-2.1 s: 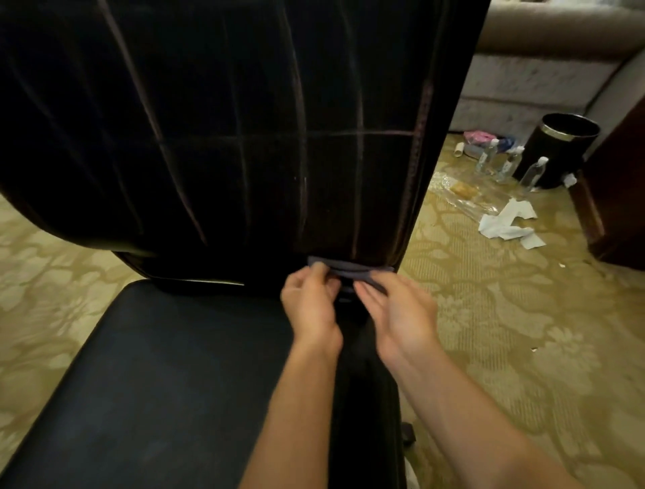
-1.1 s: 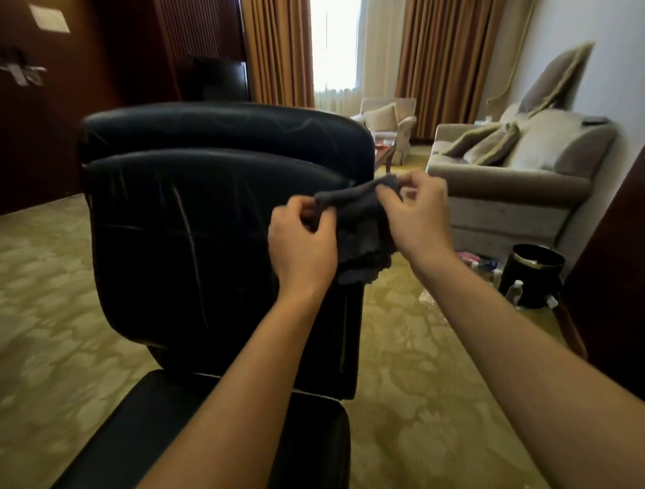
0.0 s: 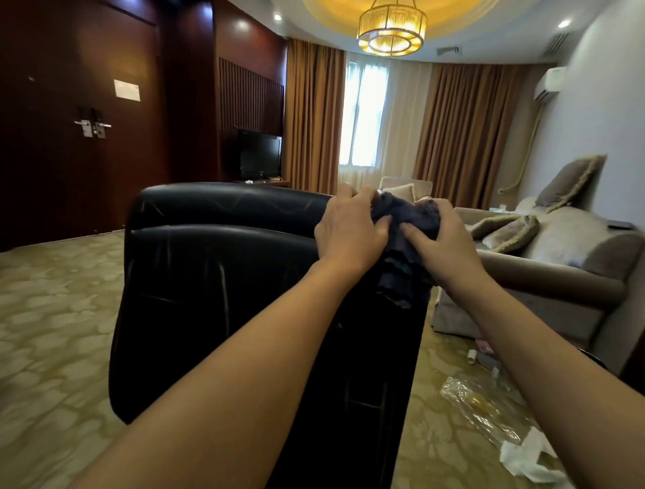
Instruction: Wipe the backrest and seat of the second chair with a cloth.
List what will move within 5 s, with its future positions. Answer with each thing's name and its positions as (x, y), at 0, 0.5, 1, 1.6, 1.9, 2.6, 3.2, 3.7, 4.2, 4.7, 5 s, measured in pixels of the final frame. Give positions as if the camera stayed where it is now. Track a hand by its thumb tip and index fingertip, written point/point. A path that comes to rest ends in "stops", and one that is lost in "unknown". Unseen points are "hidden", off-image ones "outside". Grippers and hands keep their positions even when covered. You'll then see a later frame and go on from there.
blue-gray cleaning cloth: (403, 242) (430, 254) (417, 245) (351, 232) (278, 214) (372, 219) (185, 206) (234, 201) (391, 265) (343, 205) (231, 192)
left hand: (390, 213)/(378, 197) (412, 216)/(409, 183) (397, 218)/(390, 193) (333, 203)/(335, 196) (261, 188)/(263, 183) (351, 190)/(353, 171) (162, 179)/(177, 182) (223, 179)/(224, 175) (449, 224)/(449, 227) (327, 187)/(332, 185) (214, 173)/(221, 182)
right hand: (401, 223)/(412, 207) (429, 235)/(445, 223) (431, 230)/(439, 223) (371, 222)/(378, 213) (295, 202)/(300, 194) (384, 225)/(388, 204) (187, 176)/(194, 183) (241, 187)/(244, 189) (458, 247)/(454, 242) (348, 203)/(348, 197) (235, 183)/(240, 185)

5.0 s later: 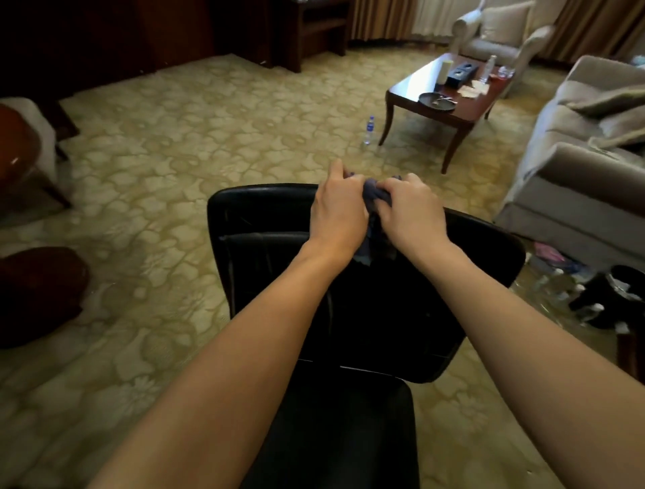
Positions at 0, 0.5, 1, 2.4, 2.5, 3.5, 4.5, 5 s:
blue-gray cleaning cloth: (373, 207) (183, 227) (160, 240) (195, 224) (231, 225) (469, 278) (448, 264) (338, 246)
left hand: (360, 188)/(363, 192) (155, 204)/(169, 202) (149, 234)/(148, 212) (203, 246)/(206, 240) (231, 243)/(233, 238) (459, 265)/(457, 263) (442, 269)/(439, 263) (332, 252)/(334, 243)
right hand: (378, 195)/(378, 188) (181, 200)/(185, 193) (158, 209)/(158, 197) (207, 234)/(207, 225) (248, 237)/(244, 229) (489, 270)/(485, 256) (461, 260)/(457, 257) (350, 238)/(350, 240)

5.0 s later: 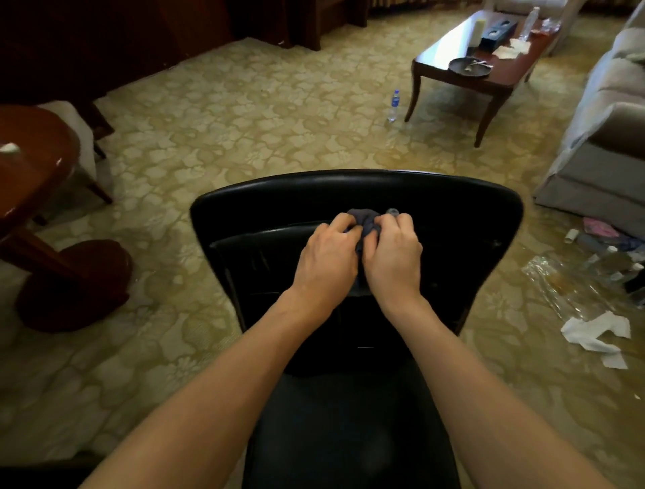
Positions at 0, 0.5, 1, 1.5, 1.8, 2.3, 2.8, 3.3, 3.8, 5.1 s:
blue-gray cleaning cloth: (364, 232) (217, 252) (268, 241) (448, 234) (507, 250) (481, 243) (286, 235) (239, 288) (239, 286) (244, 236)
left hand: (357, 239)/(359, 229) (215, 269)/(217, 257) (266, 246)/(266, 235) (445, 243)/(446, 234) (503, 255)/(499, 243) (477, 249)/(475, 226) (273, 253)/(273, 227) (226, 290)/(209, 263) (221, 281)/(207, 240) (228, 230)/(229, 225)
right hand: (376, 224)/(376, 225) (222, 252)/(227, 246) (276, 231)/(281, 230) (457, 237)/(450, 228) (513, 254)/(507, 244) (484, 244)/(478, 241) (290, 228)/(290, 222) (249, 270)/(236, 260) (246, 277)/(253, 253) (251, 225)/(253, 222)

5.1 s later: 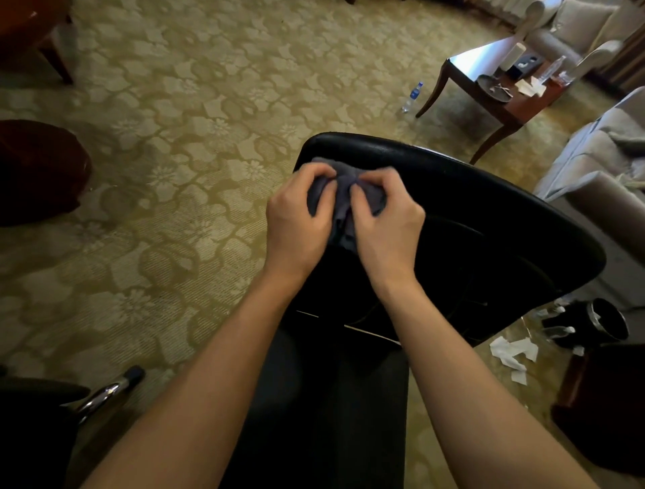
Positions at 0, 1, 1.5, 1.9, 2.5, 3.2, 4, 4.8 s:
blue-gray cleaning cloth: (344, 197) (360, 239) (388, 225) (359, 280) (375, 304) (359, 300) (312, 310) (373, 272)
left hand: (328, 184)/(328, 179) (349, 225)/(352, 220) (372, 205)/(374, 198) (348, 259)/(351, 255) (367, 284)/(370, 278) (348, 289)/(350, 279) (301, 299)/(302, 292) (357, 258)/(358, 249)
right hand: (358, 188)/(359, 184) (376, 227)/(377, 225) (409, 211)/(410, 210) (373, 260)/(373, 261) (392, 286)/(390, 285) (372, 289)/(376, 286) (326, 292)/(328, 289) (392, 255)/(394, 251)

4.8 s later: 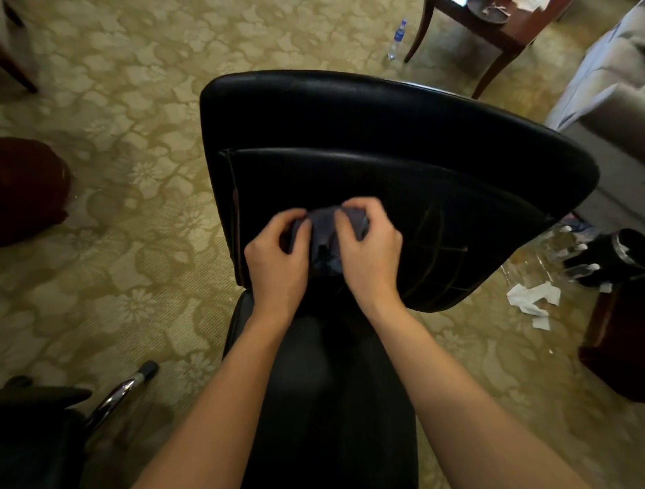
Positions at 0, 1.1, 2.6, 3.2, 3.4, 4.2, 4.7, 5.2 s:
blue-gray cleaning cloth: (324, 235) (266, 305) (246, 324) (192, 216) (200, 238) (192, 249) (216, 294) (179, 221)
left hand: (304, 221)/(305, 212) (249, 298)/(253, 291) (224, 314)/(222, 311) (179, 217)/(174, 230) (199, 241)/(199, 255) (193, 253)/(189, 265) (219, 300)/(217, 305) (179, 227)/(175, 228)
right hand: (342, 212)/(345, 207) (275, 282)/(275, 277) (254, 303)/(257, 300) (188, 207)/(199, 180) (197, 233)/(199, 209) (185, 236)/(187, 211) (216, 288)/(218, 273) (179, 210)/(187, 204)

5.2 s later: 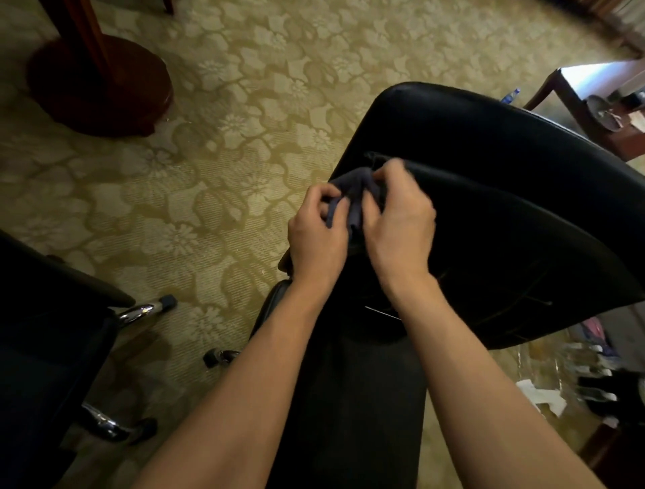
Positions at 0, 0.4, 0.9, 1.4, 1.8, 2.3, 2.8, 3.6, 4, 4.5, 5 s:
blue-gray cleaning cloth: (354, 195) (361, 185) (312, 284) (308, 262) (293, 293) (286, 309) (294, 266) (296, 287) (275, 339) (269, 336) (263, 317)
left hand: (344, 199)/(341, 199) (345, 186)/(342, 189) (310, 275)/(309, 276) (301, 265)/(299, 261) (276, 284)/(278, 275) (279, 303)/(277, 299) (280, 268)/(280, 259) (283, 284)/(280, 271) (267, 325)/(266, 319) (262, 316)/(266, 316) (254, 299)/(257, 299)
right hand: (368, 186)/(376, 184) (380, 171)/(384, 169) (319, 265)/(324, 266) (318, 255)/(326, 251) (306, 288)/(315, 280) (290, 303)/(300, 301) (294, 261)/(308, 259) (301, 284)/(312, 281) (283, 325)/(295, 320) (276, 327)/(281, 324) (269, 308)/(270, 301)

